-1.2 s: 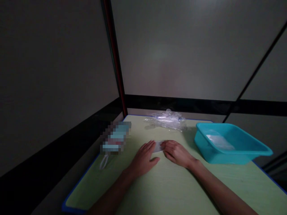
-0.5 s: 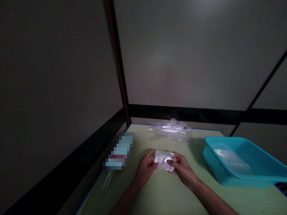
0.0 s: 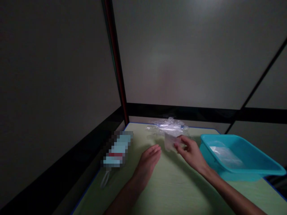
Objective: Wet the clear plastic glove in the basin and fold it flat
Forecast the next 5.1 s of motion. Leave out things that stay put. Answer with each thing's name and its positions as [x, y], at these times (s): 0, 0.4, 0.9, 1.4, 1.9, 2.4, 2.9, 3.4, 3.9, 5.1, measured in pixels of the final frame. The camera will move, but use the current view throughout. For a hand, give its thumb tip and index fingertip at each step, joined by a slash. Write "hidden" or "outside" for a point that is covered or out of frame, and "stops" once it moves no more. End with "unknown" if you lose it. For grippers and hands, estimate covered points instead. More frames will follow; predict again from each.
folded clear plastic glove: [171, 142] [163, 154] [174, 150] [223, 131] [234, 141] [231, 163] [217, 166] [211, 167] [210, 167] [221, 156]
turquoise plastic basin: [238, 158] [238, 158] [238, 158] [238, 158] [237, 156] [235, 166] [233, 167] [232, 166] [232, 166] [234, 157]
left hand: [161, 150]/[160, 146] [164, 146]/[171, 146] [172, 141]/[180, 144] [204, 144]/[201, 145] [215, 150]/[210, 147] [206, 155]/[204, 151] [203, 157]/[202, 153] [204, 156]/[203, 152] [203, 157]/[203, 153] [213, 153]/[206, 150]
right hand: [175, 146]/[175, 147] [171, 166]/[168, 161] [177, 141]/[176, 146] [227, 125]/[228, 129] [235, 135]/[235, 138] [225, 158]/[229, 163] [209, 163]/[213, 167] [202, 163]/[198, 160] [208, 174]/[199, 166] [218, 147]/[213, 146]

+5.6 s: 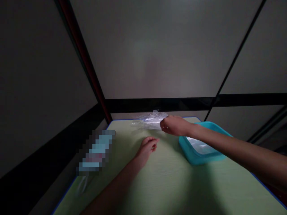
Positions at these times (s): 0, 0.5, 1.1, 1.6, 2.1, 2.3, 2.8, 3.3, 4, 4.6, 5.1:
clear plastic glove: hidden hidden [141, 124] [150, 160] [149, 158] [150, 159] [149, 160] [148, 163] [154, 159] [153, 163] [153, 167]
left hand: [160, 140]/[156, 142] [137, 148]/[134, 147] [135, 146]/[134, 143] [126, 137]/[135, 137] [137, 146]/[122, 132] [134, 144]/[118, 133] [134, 146]/[120, 132] [130, 146]/[124, 134] [152, 170]/[156, 157] [150, 177]/[155, 165] [158, 189]/[161, 172]

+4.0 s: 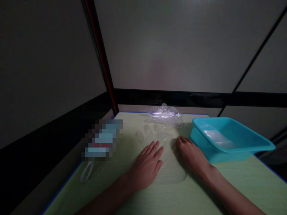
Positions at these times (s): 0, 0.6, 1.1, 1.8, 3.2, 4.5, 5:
clear plastic glove: [163, 153] [163, 156] [163, 160] [166, 167] [164, 166] stops
left hand: [162, 163]/[166, 150] [161, 170]/[165, 158] [170, 184]/[173, 166] [163, 163]/[166, 159] [153, 162]/[155, 143] [151, 154]/[152, 143] [150, 154]/[152, 147]
right hand: [184, 147]/[176, 143] [181, 145]/[174, 141] [175, 149]/[166, 147] [173, 146]/[170, 147] [162, 145]/[163, 133] [168, 139]/[166, 135] [168, 139]/[165, 136]

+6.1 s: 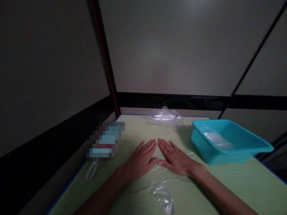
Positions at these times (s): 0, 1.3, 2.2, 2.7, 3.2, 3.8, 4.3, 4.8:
clear plastic glove: [162, 168] [161, 166] [160, 166] [159, 159] [158, 159] [159, 159] stops
left hand: [158, 160]/[158, 144] [154, 160]/[155, 142] [160, 160]/[160, 161] [159, 156]/[159, 160] [160, 169]/[160, 161] [157, 171]/[160, 157] [157, 171]/[161, 156] [154, 157]/[159, 151]
right hand: [158, 163]/[157, 143] [165, 158]/[162, 140] [176, 191]/[165, 188] [170, 164]/[164, 161] [163, 155]/[162, 152] [167, 162]/[160, 145] [169, 154]/[166, 140] [170, 150]/[164, 148]

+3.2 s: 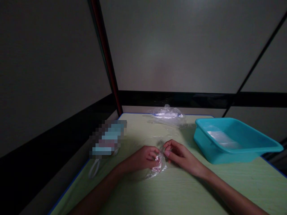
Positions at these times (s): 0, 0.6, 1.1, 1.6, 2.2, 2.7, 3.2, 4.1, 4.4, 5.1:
clear plastic glove: [160, 158] [161, 157] [161, 157] [162, 156] [164, 156] [164, 155] [163, 155] [163, 157] [163, 156] [168, 162]
left hand: [162, 167]/[162, 159] [160, 169]/[163, 156] [159, 169]/[163, 155] [156, 156]/[161, 150] [165, 174]/[172, 164] [163, 173]/[172, 153] [163, 175]/[173, 161] [154, 156]/[159, 149] [154, 157]/[159, 150] [164, 171]/[170, 164]
right hand: [165, 154]/[164, 150] [169, 161]/[163, 144] [172, 152]/[168, 139] [173, 149]/[166, 147] [171, 153]/[165, 154] [174, 149]/[168, 148] [174, 149]/[168, 147] [175, 146]/[170, 143] [176, 145]/[172, 141] [176, 152]/[166, 141]

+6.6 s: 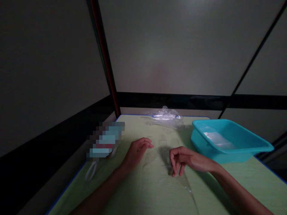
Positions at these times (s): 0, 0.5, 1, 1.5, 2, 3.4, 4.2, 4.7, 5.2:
clear plastic glove: [165, 168] [166, 169] [165, 169] [165, 169] [166, 169] [164, 153] stops
left hand: [149, 143]/[152, 144] [156, 150]/[163, 153] [158, 149]/[166, 158] [157, 147]/[167, 157] [154, 144]/[165, 156] [149, 136]/[166, 155] [156, 145]/[165, 150] [156, 142]/[166, 149] [155, 141]/[165, 150]
right hand: [175, 161]/[176, 169] [172, 149]/[170, 154] [172, 151]/[170, 153] [171, 149]/[170, 152] [174, 160]/[171, 164] [179, 142]/[179, 149] [176, 150]/[180, 152] [176, 146]/[178, 149] [181, 144]/[181, 141]

